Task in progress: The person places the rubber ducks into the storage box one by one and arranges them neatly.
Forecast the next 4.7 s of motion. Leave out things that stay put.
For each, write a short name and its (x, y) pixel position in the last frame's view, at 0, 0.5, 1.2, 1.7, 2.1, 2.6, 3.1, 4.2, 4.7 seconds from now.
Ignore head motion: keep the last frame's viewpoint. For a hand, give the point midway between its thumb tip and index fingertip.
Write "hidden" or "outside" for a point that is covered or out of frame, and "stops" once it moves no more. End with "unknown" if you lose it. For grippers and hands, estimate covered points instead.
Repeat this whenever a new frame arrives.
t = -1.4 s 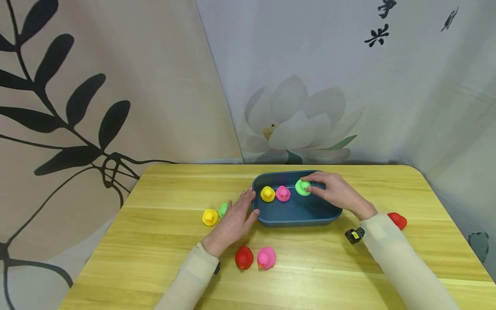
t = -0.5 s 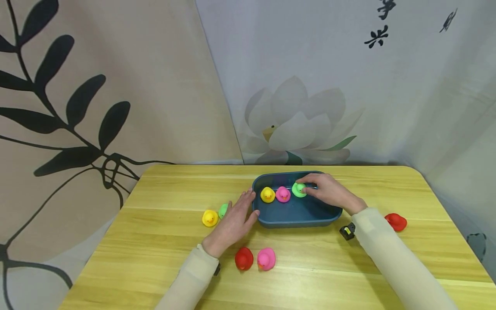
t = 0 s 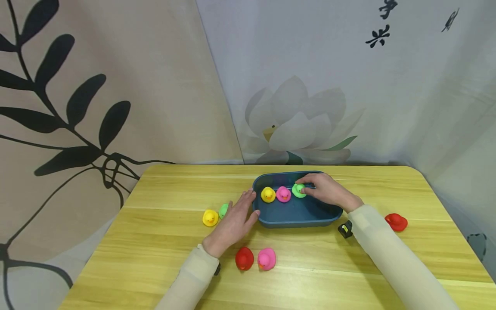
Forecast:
right hand: (294, 187) (294, 188) (295, 188) (301, 185) (310, 186) (324, 189) (340, 193) (379, 205) (387, 212)

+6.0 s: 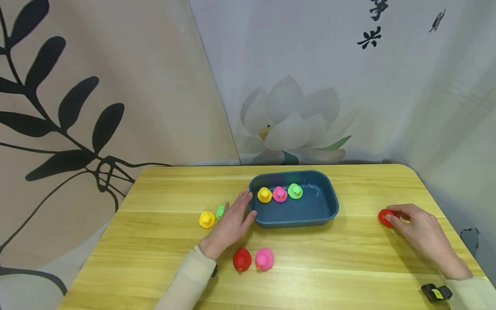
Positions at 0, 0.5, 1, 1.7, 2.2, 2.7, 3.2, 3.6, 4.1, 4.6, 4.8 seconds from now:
red rubber duck: (387, 218) (384, 208) (373, 201) (353, 196) (338, 191) (323, 188) (315, 187) (313, 187) (312, 189) stops
right hand: (382, 213) (380, 206) (370, 200) (349, 196) (335, 191) (320, 189) (311, 186) (309, 185) (307, 187) stops

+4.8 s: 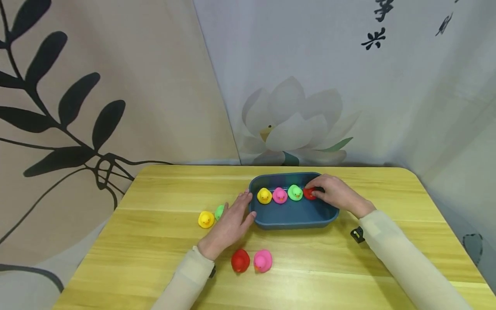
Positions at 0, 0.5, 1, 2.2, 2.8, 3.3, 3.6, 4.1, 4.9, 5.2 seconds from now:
yellow rubber duck: (206, 220) (206, 220) (206, 220) (206, 220) (206, 220) (207, 219) (207, 220) (206, 214) (231, 206) (242, 206)
right hand: (305, 191) (311, 185) (325, 196) unknown

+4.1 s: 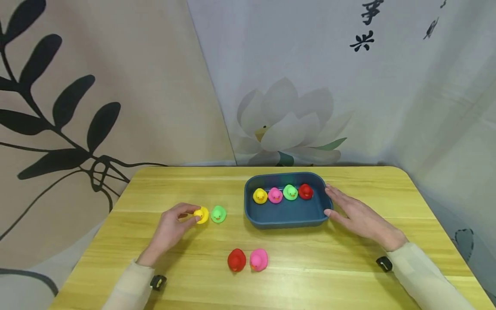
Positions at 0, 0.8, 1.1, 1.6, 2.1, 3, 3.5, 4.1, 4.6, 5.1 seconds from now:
yellow rubber duck: (201, 214) (226, 206) (237, 205) (250, 203) (257, 205) (260, 210) stops
left hand: (196, 214) (219, 206) (230, 205) (244, 203) (253, 204) (258, 208) (257, 210) (259, 211) (256, 205) (234, 204)

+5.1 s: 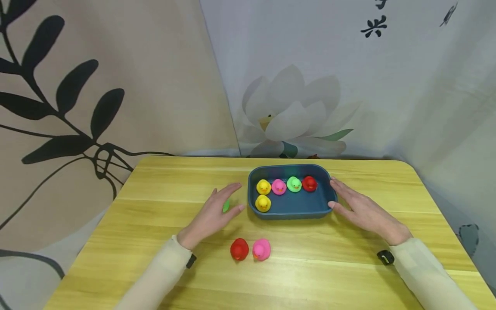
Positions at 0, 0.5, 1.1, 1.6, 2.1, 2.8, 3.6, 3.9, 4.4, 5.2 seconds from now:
green rubber duck: (226, 206) (226, 206) (226, 206) (221, 204) (221, 206) (226, 206) (238, 207) (243, 208) (251, 205) (270, 202)
left hand: (238, 195) (224, 199) (218, 200) (218, 204) (218, 207) (221, 204) (233, 206) (237, 207) (248, 205) (267, 202)

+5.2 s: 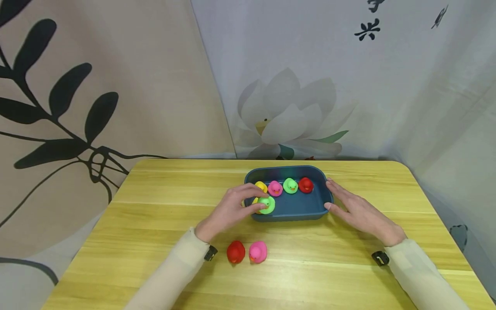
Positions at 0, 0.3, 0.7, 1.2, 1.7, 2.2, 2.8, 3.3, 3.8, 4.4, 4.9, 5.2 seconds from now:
green rubber duck: (266, 205) (270, 205) (274, 204) stops
left hand: (263, 204) (267, 204) (272, 203) (274, 204) (274, 204) (274, 205) (274, 206) (274, 200) (260, 199) (249, 208) (243, 217) (240, 224)

